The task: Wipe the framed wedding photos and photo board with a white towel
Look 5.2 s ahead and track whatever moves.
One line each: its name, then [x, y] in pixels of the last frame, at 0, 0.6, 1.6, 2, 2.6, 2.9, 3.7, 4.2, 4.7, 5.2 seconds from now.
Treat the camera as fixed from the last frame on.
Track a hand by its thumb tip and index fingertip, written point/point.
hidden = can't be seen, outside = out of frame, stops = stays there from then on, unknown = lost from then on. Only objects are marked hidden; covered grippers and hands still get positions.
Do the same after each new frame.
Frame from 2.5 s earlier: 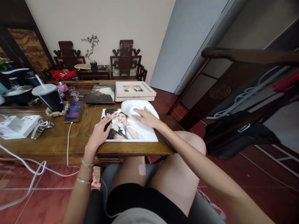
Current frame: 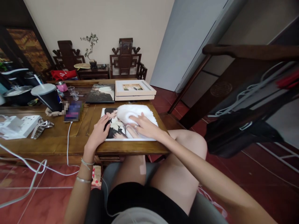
white towel: [136, 116] [136, 132] [134, 135] [138, 115] [132, 134] [141, 118] [139, 107] [139, 133] [136, 108] [138, 133]
right hand: [132, 124]/[126, 124] [136, 149]/[124, 147] [134, 151]/[124, 149] [132, 123]/[126, 121] [136, 150]/[126, 150] [137, 128]/[130, 127] [131, 110]/[128, 111] [141, 148]/[133, 150] [130, 116]/[125, 114] [141, 148]/[133, 150]

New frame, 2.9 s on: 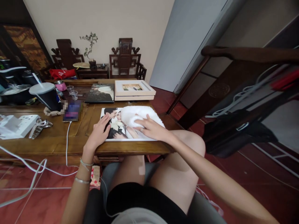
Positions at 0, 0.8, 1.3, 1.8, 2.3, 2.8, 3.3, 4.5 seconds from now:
white towel: [141, 118] [139, 107] [139, 133] [136, 108] [138, 133] [134, 108] [139, 134] [134, 113]
right hand: [137, 128]/[130, 127] [131, 110]/[128, 111] [141, 149]/[133, 151] [130, 116]/[125, 114] [141, 148]/[132, 150] [129, 115]/[124, 113] [140, 151]/[130, 150] [126, 121]/[120, 119]

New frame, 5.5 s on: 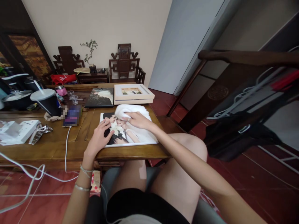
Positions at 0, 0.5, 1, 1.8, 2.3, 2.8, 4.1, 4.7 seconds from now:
white towel: [132, 113] [131, 112] [138, 128] [139, 120] [136, 117] [141, 131] [133, 129] [132, 135]
left hand: [115, 130]/[114, 124] [114, 130]/[112, 123] [112, 129]/[111, 125] [111, 130]/[110, 120] [109, 129]/[110, 120] stops
right hand: [123, 118]/[120, 119] [123, 114]/[120, 115] [134, 143]/[127, 143] [134, 132]/[128, 130] [131, 126]/[126, 125] [138, 147]/[130, 147] [132, 141]/[125, 141] [128, 151]/[120, 150]

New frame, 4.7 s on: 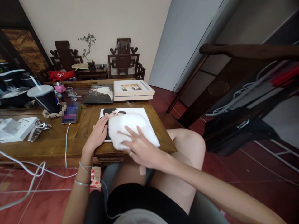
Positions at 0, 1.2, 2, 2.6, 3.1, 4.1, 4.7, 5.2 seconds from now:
white towel: [131, 131] [142, 116] [136, 105] [136, 121] [140, 118] [139, 111] [137, 110] [140, 137]
right hand: [128, 147]/[119, 146] [135, 124]/[130, 123] [129, 111]/[125, 110] [134, 130]/[128, 130] [135, 129]/[129, 127] [133, 119]/[128, 117] [130, 118]/[126, 115] [139, 151]/[131, 152]

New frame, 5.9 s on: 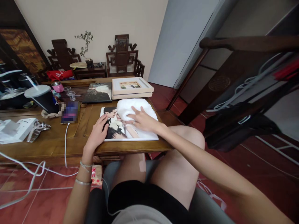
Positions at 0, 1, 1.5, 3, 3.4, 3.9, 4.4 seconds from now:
white towel: [136, 111] [137, 109] [141, 123] [136, 120] [134, 115] [130, 126] [137, 111]
right hand: [130, 121]/[125, 119] [130, 119]/[126, 116] [145, 139]/[134, 140] [132, 131]/[125, 129] [134, 126]/[127, 128] [127, 141]/[118, 139] [129, 121]/[124, 117]

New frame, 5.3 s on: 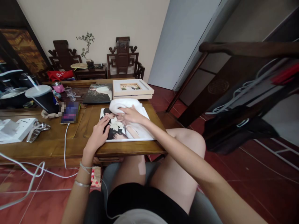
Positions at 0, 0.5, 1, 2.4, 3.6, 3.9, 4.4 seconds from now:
white towel: [125, 108] [135, 105] [139, 135] [138, 106] [129, 117] [131, 128] [127, 113]
right hand: [119, 115]/[115, 113] [129, 110]/[123, 109] [143, 151]/[133, 153] [132, 113]/[127, 110] [125, 128]/[118, 125] [131, 143]/[124, 143] [122, 123]/[115, 119]

